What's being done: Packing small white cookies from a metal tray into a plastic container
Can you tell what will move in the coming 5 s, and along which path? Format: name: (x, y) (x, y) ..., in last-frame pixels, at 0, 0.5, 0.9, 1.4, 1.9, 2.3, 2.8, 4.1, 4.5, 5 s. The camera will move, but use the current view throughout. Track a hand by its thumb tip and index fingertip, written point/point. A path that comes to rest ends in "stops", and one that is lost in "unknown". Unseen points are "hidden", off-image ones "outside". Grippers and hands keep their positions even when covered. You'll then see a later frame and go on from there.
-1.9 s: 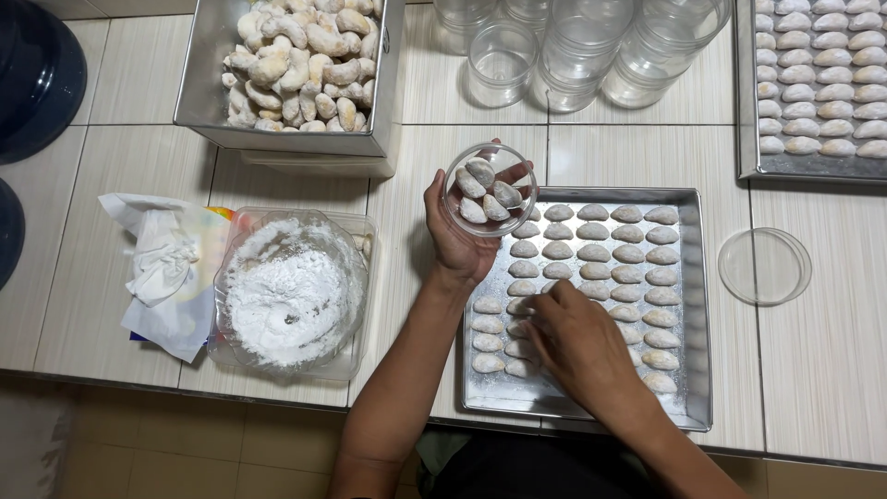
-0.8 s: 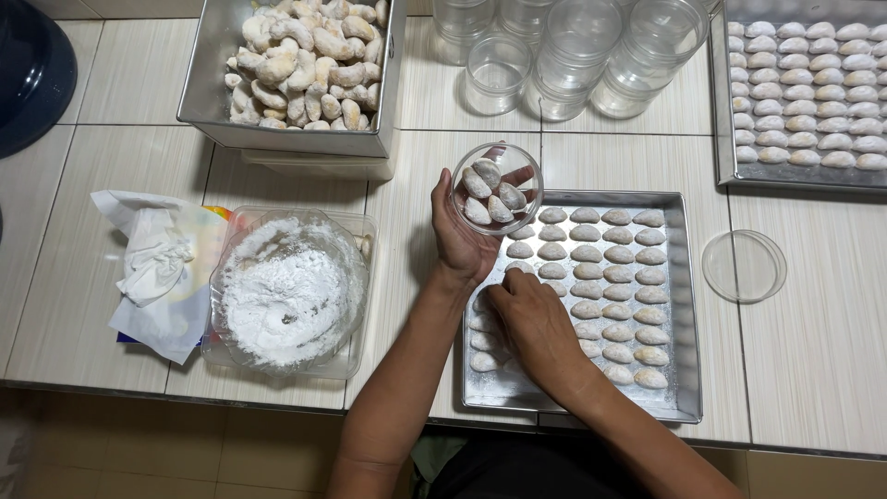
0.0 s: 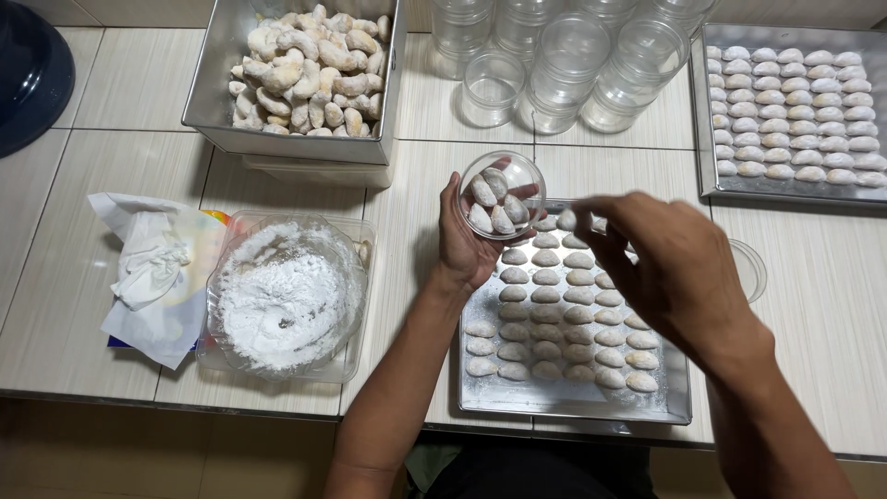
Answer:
clear round plastic container: (502, 195) (501, 188) (484, 183) (488, 182) (491, 183) (493, 183) (491, 183) (492, 176) (497, 191) (486, 188)
small white crescent cookie: (567, 219) (515, 177) (496, 175) hidden hidden hidden hidden hidden hidden hidden
left hand: (459, 174)/(509, 161) (462, 171)/(504, 162) (449, 173)/(490, 156) (455, 179)/(497, 162) (463, 180)/(501, 163) (462, 180)/(501, 163) (454, 176)/(499, 164) (436, 176)/(480, 147) (454, 181)/(492, 149) (443, 170)/(492, 147)
right hand: (585, 234)/(580, 212) (530, 191)/(529, 175) (512, 178)/(514, 170) (509, 171)/(507, 163) (517, 174)/(510, 174) (520, 175)/(511, 160) (526, 181)/(514, 177) (568, 260)/(571, 252) (580, 328)/(601, 336) (513, 344)/(511, 329)

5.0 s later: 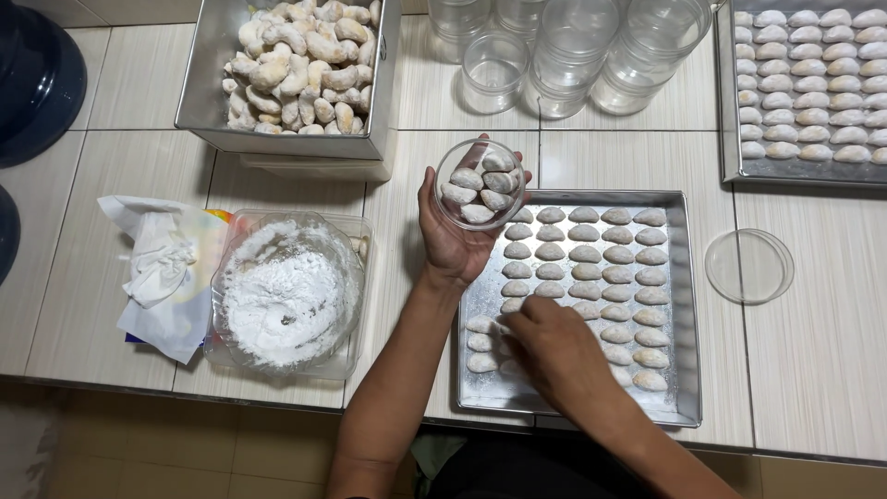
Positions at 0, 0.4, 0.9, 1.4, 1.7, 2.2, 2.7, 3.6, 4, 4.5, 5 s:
small white crescent cookie: (481, 324) (481, 324) (479, 320) (486, 320) (561, 264) (496, 169) hidden hidden hidden hidden hidden
left hand: (432, 167)/(486, 140) (435, 168)/(483, 143) (427, 170)/(478, 136) (427, 170)/(475, 138) (440, 168)/(485, 142) (452, 162)/(492, 150) (451, 169)/(501, 148) (452, 168)/(502, 143) (448, 162)/(496, 146) (429, 155)/(481, 172) (440, 174)/(496, 147)
right hand: (510, 344)/(508, 329) (494, 333)/(492, 330) (499, 326)/(496, 325) (493, 334)/(498, 326) (570, 285)/(577, 260) (524, 183)/(521, 175) (504, 174)/(500, 172) (506, 169)/(501, 165) (511, 175)/(503, 166) (599, 314)/(604, 312) (606, 333)/(615, 331)

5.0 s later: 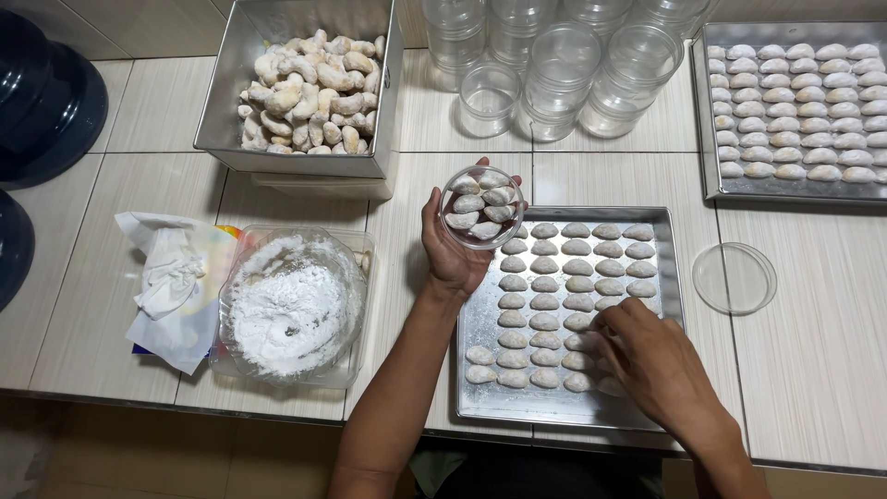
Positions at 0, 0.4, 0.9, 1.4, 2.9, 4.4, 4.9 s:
clear round plastic container: (482, 207) (489, 209) (488, 206) (479, 204) (473, 199) (488, 205) (510, 245)
small white crescent cookie: (480, 355) (480, 355) (480, 355) (480, 355) (480, 355) (534, 314) (508, 252)
left hand: (436, 188)/(487, 164) (442, 189)/(491, 162) (448, 196)/(488, 161) (440, 189)/(489, 167) (423, 186)/(467, 167) (439, 184)/(496, 164) (491, 203)/(536, 219)
right hand: (595, 338)/(603, 336) (543, 288)/(542, 277) (498, 212)/(505, 220) (491, 211)/(491, 212) (537, 355)/(530, 335) (537, 332)/(535, 312) (537, 257)/(527, 243)

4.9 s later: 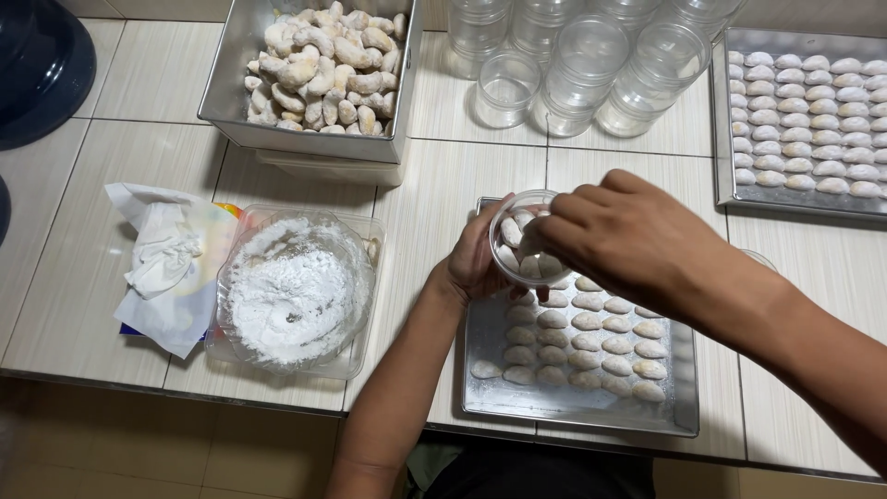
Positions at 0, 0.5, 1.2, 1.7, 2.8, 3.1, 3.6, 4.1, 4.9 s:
clear round plastic container: (529, 238) (533, 259) (538, 254) (526, 204) (512, 188) (512, 191) (514, 202) (528, 226) (527, 231)
small white crescent cookie: (485, 369) (485, 369) (485, 369) (485, 369) (485, 369) (484, 367) (506, 359) (535, 211) hidden
left hand: (512, 195)/(558, 214) (520, 202)/(547, 242) (513, 201)/(550, 236) (480, 179)/(542, 193) (461, 183)/(500, 161) (463, 181)/(507, 153) (473, 180)/(526, 158) (503, 186)/(559, 178) (500, 185)/(532, 215)
right hand: (563, 252)/(552, 237) (527, 236)/(534, 245) (523, 229)/(537, 229) (604, 316)/(642, 322) (495, 369)/(504, 369) (495, 371)/(497, 365) (512, 368)/(512, 353) (543, 217)/(556, 211) (538, 203)/(544, 210)

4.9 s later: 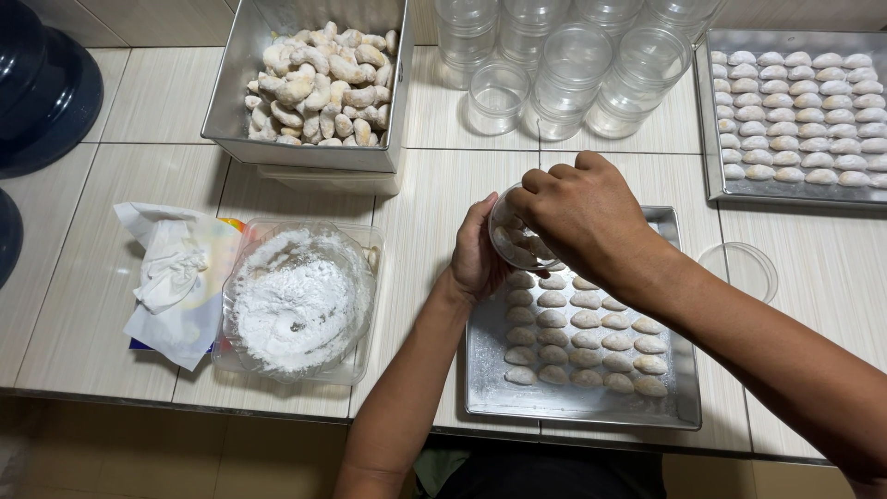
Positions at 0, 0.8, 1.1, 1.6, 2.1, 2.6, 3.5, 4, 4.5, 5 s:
clear round plastic container: (521, 233) (509, 206) (502, 197) (494, 192) (497, 194) (498, 194) (505, 201) (495, 199) stops
small white crescent cookie: (520, 376) (520, 376) (520, 376) (520, 376) (520, 376) (519, 379) (504, 186) hidden hidden hidden
left hand: (493, 189)/(525, 217) (467, 178)/(519, 171) (460, 180)/(509, 174) (454, 190)/(491, 163) (454, 192)/(487, 162) (453, 191)/(489, 162) (464, 182)/(502, 171) (456, 186)/(494, 171) (459, 187)/(499, 168) (460, 186)/(501, 166)
right hand: (531, 205)/(536, 211) (584, 243)/(612, 244) (611, 342)/(627, 340) (574, 362)/(575, 359) (537, 384)/(541, 386) (534, 381)/(541, 386) (526, 193)/(519, 175) (508, 182)/(509, 181) stops

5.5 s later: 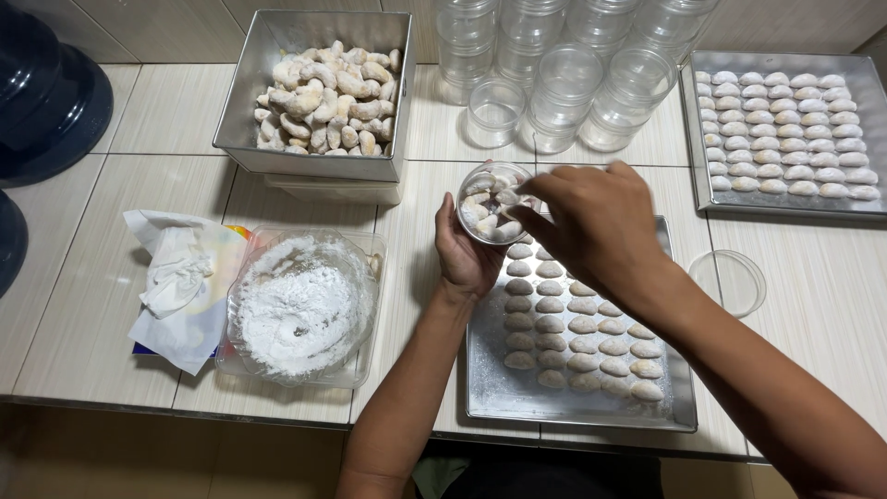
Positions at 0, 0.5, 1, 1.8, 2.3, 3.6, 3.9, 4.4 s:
small white crescent cookie: (520, 360) (520, 360) (520, 360) (516, 368) (536, 194) (502, 190) hidden hidden
right hand: (521, 211)/(529, 197) (601, 352)/(591, 342) (540, 369)/(540, 371) (522, 375)/(524, 367) (540, 206)/(536, 180) (514, 184)/(512, 174) (514, 192)/(515, 175) (587, 360)/(589, 354)

